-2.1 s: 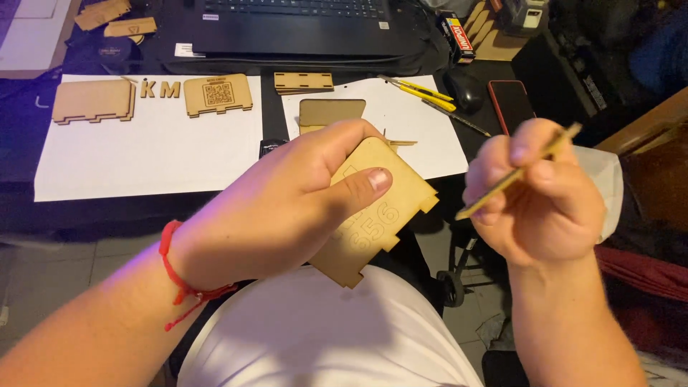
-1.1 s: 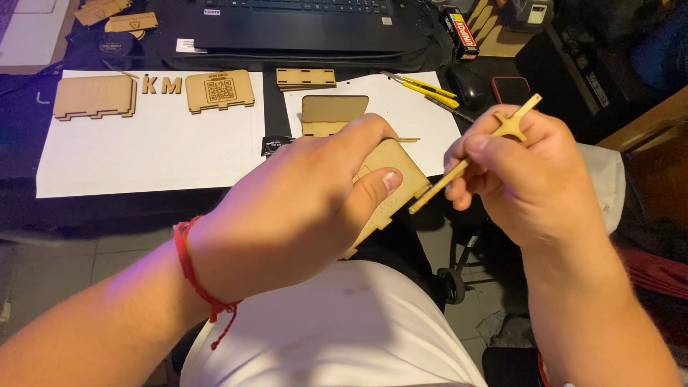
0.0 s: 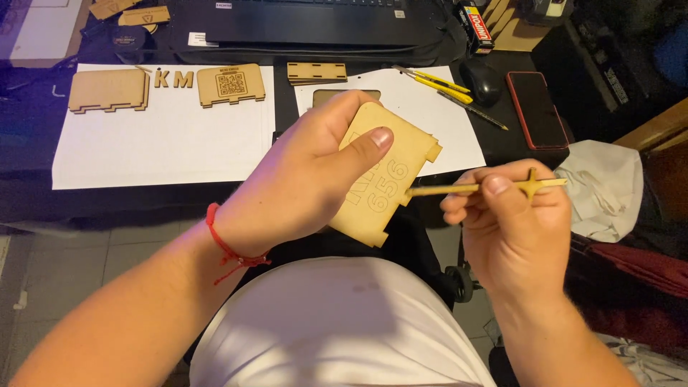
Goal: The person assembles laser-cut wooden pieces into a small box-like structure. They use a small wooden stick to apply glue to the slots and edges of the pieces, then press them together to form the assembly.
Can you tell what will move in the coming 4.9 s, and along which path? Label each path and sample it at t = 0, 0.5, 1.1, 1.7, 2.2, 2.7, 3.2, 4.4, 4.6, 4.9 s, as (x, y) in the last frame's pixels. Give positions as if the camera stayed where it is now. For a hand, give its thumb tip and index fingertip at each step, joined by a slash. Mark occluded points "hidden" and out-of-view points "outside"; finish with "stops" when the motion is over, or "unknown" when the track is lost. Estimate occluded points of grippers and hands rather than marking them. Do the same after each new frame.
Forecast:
wooden panel engraved KM 656: (378, 172) (382, 172) (382, 175) (378, 178) (384, 176) (382, 180) (383, 183) (388, 185) stops
thin wooden glue stick: (487, 187) (496, 201) (495, 210) (451, 245) (491, 209) (552, 179) (518, 188) (493, 229) (504, 221) (482, 193)
left hand: (385, 129)/(393, 138) (387, 127)/(396, 134) (387, 131)/(398, 124) (386, 131)/(390, 146) (388, 134)/(399, 119) (389, 137)/(400, 143) (394, 138)/(405, 144) (396, 141)/(403, 151) (396, 140)/(403, 150) (401, 147)/(396, 159)
right hand: (487, 178)/(479, 180) (501, 197)/(501, 197) (501, 214)/(501, 200) (466, 268)/(460, 260) (496, 207)/(496, 202) (566, 180)/(570, 177) (524, 190)/(521, 181) (499, 236)/(497, 228) (514, 225)/(508, 212) (480, 182)/(475, 185)

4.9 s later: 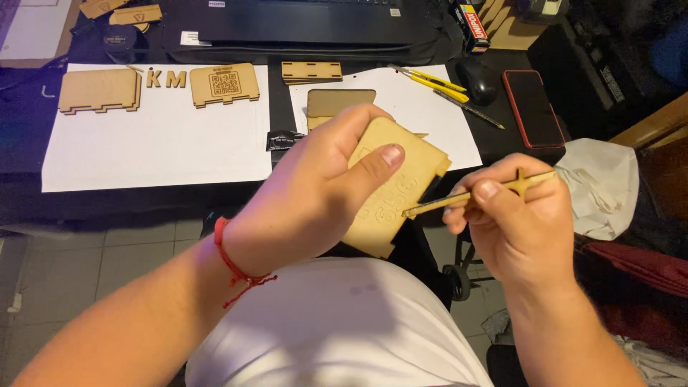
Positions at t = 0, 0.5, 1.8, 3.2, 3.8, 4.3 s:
wooden panel engraved KM 656: (386, 186) (396, 190) (312, 106) (322, 104) (319, 112) (321, 113)
thin wooden glue stick: (479, 195) (474, 193) (365, 163) (347, 167) stops
left hand: (397, 150)/(392, 162) (408, 177)/(407, 155) (300, 80)/(314, 76) (310, 77)/(324, 70) (309, 87)/(324, 81) (311, 88)/(325, 83)
right hand: (477, 184)/(472, 187) (470, 181)/(478, 191) (382, 170)/(365, 165) (354, 177)/(348, 173) (351, 184)/(352, 178) (349, 186)/(353, 181)

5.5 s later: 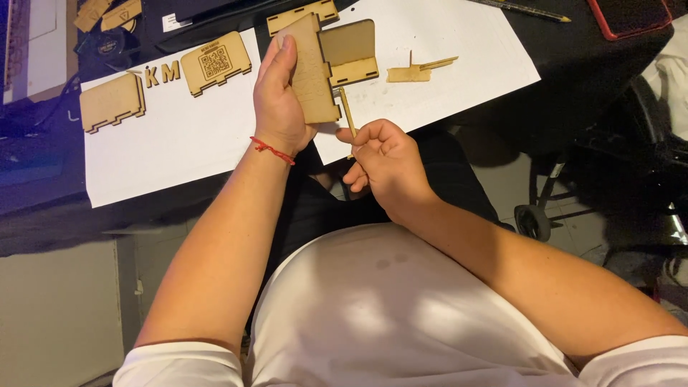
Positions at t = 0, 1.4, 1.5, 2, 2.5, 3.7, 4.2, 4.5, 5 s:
wooden panel engraved KM 656: (310, 70) (310, 71) (311, 71) (309, 71) (307, 72) (309, 58) (319, 83) stops
thin wooden glue stick: (350, 123) (350, 122) (350, 122) (350, 122) (351, 121) (408, 101) (429, 130) (435, 133) (440, 141)
left hand: (289, 40)/(308, 30) (289, 41)/(308, 27) (289, 42)/(308, 27) (288, 43)/(308, 32) (289, 42)/(308, 36) (290, 24)/(300, 9) (301, 37)/(282, 74) (302, 36)/(316, 45) (303, 35)/(313, 55)
right hand: (355, 149)/(356, 145) (354, 145)/(353, 148) (354, 145)/(353, 149) (353, 147)/(351, 152) (354, 147)/(355, 144) (421, 117)/(410, 88) (449, 134)/(420, 123) (462, 131)/(424, 129) (491, 132)/(433, 131)

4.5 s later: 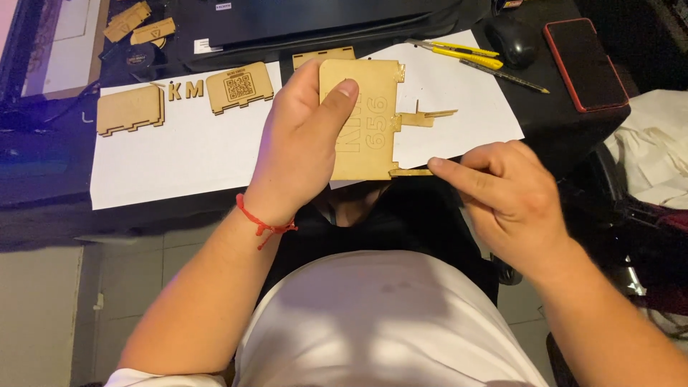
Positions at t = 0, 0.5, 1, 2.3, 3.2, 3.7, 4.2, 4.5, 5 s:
wooden panel engraved KM 656: (357, 119) (361, 121) (367, 122) (378, 134) (388, 144) (393, 151) (392, 153) (390, 157) (377, 139)
thin wooden glue stick: (443, 172) (449, 179) (462, 175) (462, 177) (493, 157) (486, 165) (516, 145) (514, 165) (573, 101)
left hand: (350, 82)/(357, 89) (354, 81)/(356, 97) (355, 82)/(355, 101) (368, 90)/(381, 99) (377, 99)/(363, 124) (383, 111)/(400, 83) (384, 109)/(396, 120) (382, 114)/(391, 129) (368, 118)/(375, 100)
right hand: (466, 173)/(435, 168) (492, 176)/(445, 170) (498, 165)/(461, 165) (498, 168)/(456, 168) (515, 147)/(491, 148) (522, 151)/(481, 153) (543, 128)/(511, 135) (544, 145)/(512, 155) (578, 108)/(572, 86)

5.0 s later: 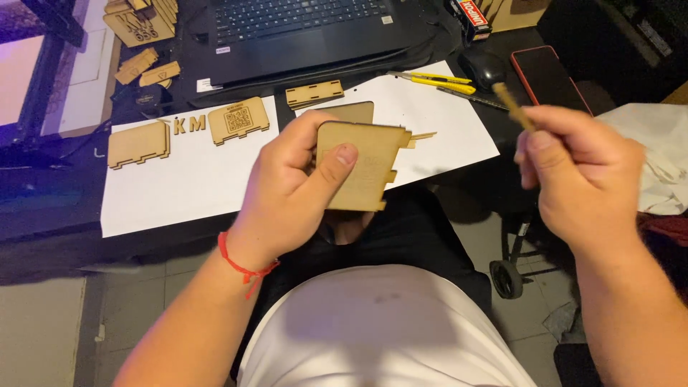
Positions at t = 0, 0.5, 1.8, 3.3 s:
wooden panel engraved KM 656: (357, 166) (348, 142) (259, 129) (224, 180)
thin wooden glue stick: (528, 125) (502, 172) (381, 190) (385, 217)
left hand: (347, 148)/(354, 132) (303, 153)/(347, 156) (250, 170)/(243, 138) (208, 193)/(214, 188)
right hand: (532, 131)/(526, 113) (513, 179)/(496, 164) (381, 196)/(373, 188) (385, 221)/(377, 217)

